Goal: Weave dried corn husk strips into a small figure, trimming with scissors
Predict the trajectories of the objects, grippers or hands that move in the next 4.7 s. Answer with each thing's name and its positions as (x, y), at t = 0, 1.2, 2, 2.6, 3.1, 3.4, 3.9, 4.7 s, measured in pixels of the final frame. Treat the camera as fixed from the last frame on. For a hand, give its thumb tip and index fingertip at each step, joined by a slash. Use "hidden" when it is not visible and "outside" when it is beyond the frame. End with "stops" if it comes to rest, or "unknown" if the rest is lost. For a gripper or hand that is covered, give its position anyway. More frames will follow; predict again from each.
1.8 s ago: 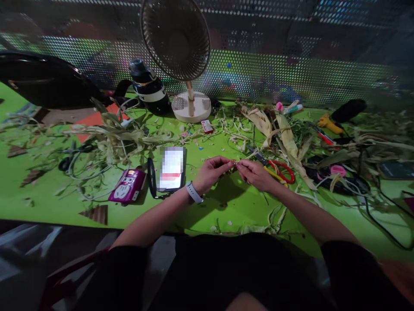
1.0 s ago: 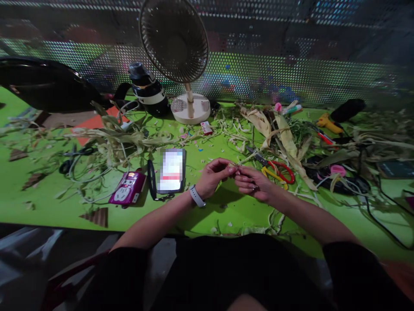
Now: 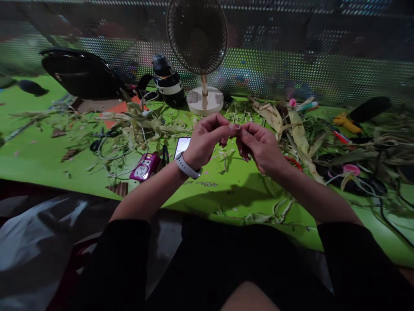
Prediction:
small woven corn husk figure: (236, 128) (237, 152) (236, 150) (233, 144) (234, 147) (238, 150) (240, 154) (243, 157)
red and yellow handled scissors: (292, 162) (292, 162) (292, 162) (277, 160) (295, 170) (291, 171) (278, 169) (279, 169)
left hand: (239, 126)/(228, 129) (240, 149)/(239, 151) (238, 150)/(235, 145) (233, 146)/(231, 144) (234, 147)/(224, 146) (236, 149)/(228, 146) (239, 154)/(230, 151) (240, 155)/(231, 152)
right hand: (238, 129)/(237, 137) (239, 156)/(236, 154) (263, 146)/(261, 150) (281, 169)/(283, 162) (292, 177)/(297, 167) (290, 184)/(290, 166) (275, 183)/(276, 165) (275, 179)/(279, 165)

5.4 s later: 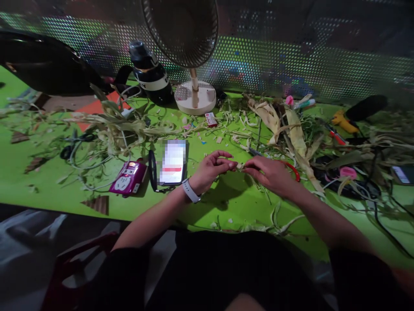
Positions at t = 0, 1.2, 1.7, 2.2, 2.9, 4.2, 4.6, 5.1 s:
small woven corn husk figure: (240, 167) (247, 185) (242, 178) (228, 156) (229, 154) (233, 159) (238, 166) (241, 170)
red and yellow handled scissors: (289, 168) (289, 168) (289, 168) (270, 164) (271, 169) (267, 171) (273, 162) (282, 163)
left hand: (236, 164)/(230, 157) (246, 190)/(247, 192) (241, 176)/(240, 177) (228, 158)/(226, 156) (229, 156)/(228, 155) (233, 161)/(233, 159) (237, 167)/(237, 163) (240, 175)/(240, 173)
right hand: (245, 172)/(243, 170) (249, 188)/(248, 192) (247, 177)/(244, 179) (275, 176)/(278, 171) (263, 180)/(271, 170) (259, 175)/(267, 172) (270, 167)/(272, 163) (242, 173)/(242, 176)

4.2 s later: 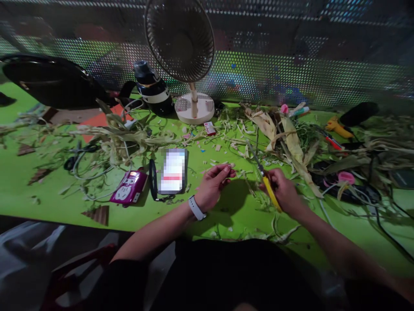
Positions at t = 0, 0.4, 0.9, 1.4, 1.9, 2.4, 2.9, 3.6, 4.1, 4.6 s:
small woven corn husk figure: (232, 167) (237, 174) (239, 178) (241, 160) (238, 161) (234, 167) (235, 168) (236, 171) (237, 172) (233, 175)
red and yellow handled scissors: (265, 178) (271, 169) (275, 170) stops
folded corn husk strip: (216, 165) (216, 165) (216, 165) (214, 164) (227, 170) (230, 172) (232, 171) (231, 171) (230, 172) (225, 172)
left hand: (232, 169)/(231, 167) (236, 175)/(236, 171) (238, 182)/(238, 180) (217, 170)/(214, 161) (226, 177)/(227, 166) (231, 176)/(227, 163) (233, 176)/(232, 169) (235, 178)/(232, 172) (234, 177)/(231, 173) (237, 180)/(232, 179)
right hand: (258, 181)/(265, 179) (269, 174)/(270, 169) (240, 180)/(241, 183) (241, 161)/(245, 162) (238, 163)/(241, 164) (234, 169)/(237, 171) (235, 170)/(236, 173) (232, 175)/(235, 175) (233, 177)/(236, 177) (232, 174)/(239, 182)

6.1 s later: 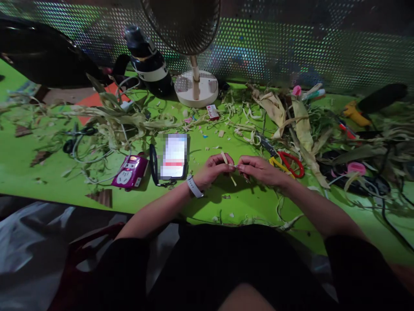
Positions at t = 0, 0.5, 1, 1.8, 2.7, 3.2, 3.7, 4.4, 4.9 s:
small woven corn husk figure: (235, 167) (239, 167) (237, 169) (237, 171) (238, 155) (236, 159) (236, 157) (195, 128) (177, 119)
folded corn husk strip: (229, 168) (235, 169) (231, 166) (233, 169) (232, 151) (232, 154) (231, 152) (188, 120) (172, 112)
left hand: (236, 169)/(231, 167) (238, 167)/(236, 168) (240, 170)/(236, 171) (240, 175)/(241, 172) (237, 163)/(241, 154) (236, 166)/(237, 161) (236, 166)/(239, 159) (198, 135)/(201, 133) (181, 122)/(185, 123)
right hand: (237, 168)/(241, 174) (241, 166)/(246, 174) (241, 171)/(243, 175) (241, 176)/(243, 179) (239, 160)/(237, 163) (235, 165)/(234, 167) (235, 165)/(232, 169) (218, 148)/(217, 150) (224, 119)/(224, 119)

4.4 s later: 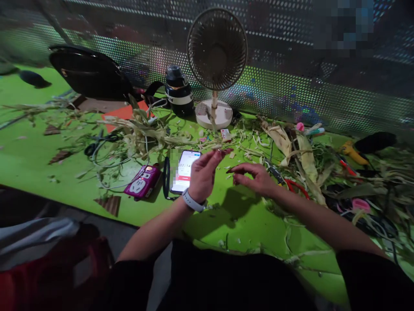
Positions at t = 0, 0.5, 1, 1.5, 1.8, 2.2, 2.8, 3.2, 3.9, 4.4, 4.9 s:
small woven corn husk figure: (219, 149) (204, 140) (218, 144) (215, 145) (216, 144) (216, 148) (223, 150) (229, 154) (236, 159) (240, 165) (242, 166)
folded corn husk strip: (214, 143) (200, 134) (218, 137) (213, 138) (214, 139) (215, 141) (225, 141) (233, 149) (242, 156) (247, 162) (250, 165)
thin corn husk strand: hidden hidden hidden hidden hidden (248, 148) (257, 144) (243, 149) (235, 155) (237, 157) (240, 156)
left hand: (222, 156)/(223, 154) (207, 143)/(209, 143) (221, 149)/(220, 150) (218, 149)/(217, 150) (219, 149)/(218, 150) (220, 151)/(218, 151) (224, 153)/(225, 154) (231, 158)/(232, 159) (237, 164)/(237, 169) (239, 169)/(238, 175) (241, 170)/(241, 174)
right hand: (235, 168)/(231, 170) (236, 142)/(235, 142) (276, 153)/(274, 154) (249, 146)/(255, 152) (259, 135)/(258, 139) (247, 147)/(255, 154) (259, 138)/(263, 143) (245, 151)/(243, 150) (238, 168)/(237, 158) (242, 170)/(240, 160) (243, 171)/(243, 162)

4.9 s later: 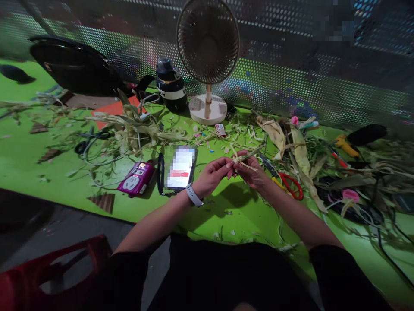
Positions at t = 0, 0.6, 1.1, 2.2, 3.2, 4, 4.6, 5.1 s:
small woven corn husk figure: (235, 161) (236, 161) (226, 154) (216, 146) (214, 144) (228, 158) (227, 157) (231, 164)
folded corn husk strip: (243, 159) (243, 159) (232, 148) (219, 138) (217, 136) (232, 153) (231, 153) (232, 159)
thin corn husk strand: (233, 150) (234, 150) (267, 135) (247, 140) (244, 151) (232, 163) (236, 164) (232, 169)
left hand: (234, 164)/(234, 168) (234, 163)/(233, 167) (228, 156)/(227, 160) (219, 148)/(219, 151) (216, 145)/(216, 149) (228, 159)/(227, 163) (227, 158)/(226, 164) (234, 165)/(230, 171)
right hand: (236, 165)/(236, 157) (235, 166)/(236, 157) (270, 136)/(270, 133) (247, 139)/(248, 143) (244, 146)/(245, 148) (235, 165)/(231, 163) (239, 166)/(239, 168) (234, 169)/(235, 170)

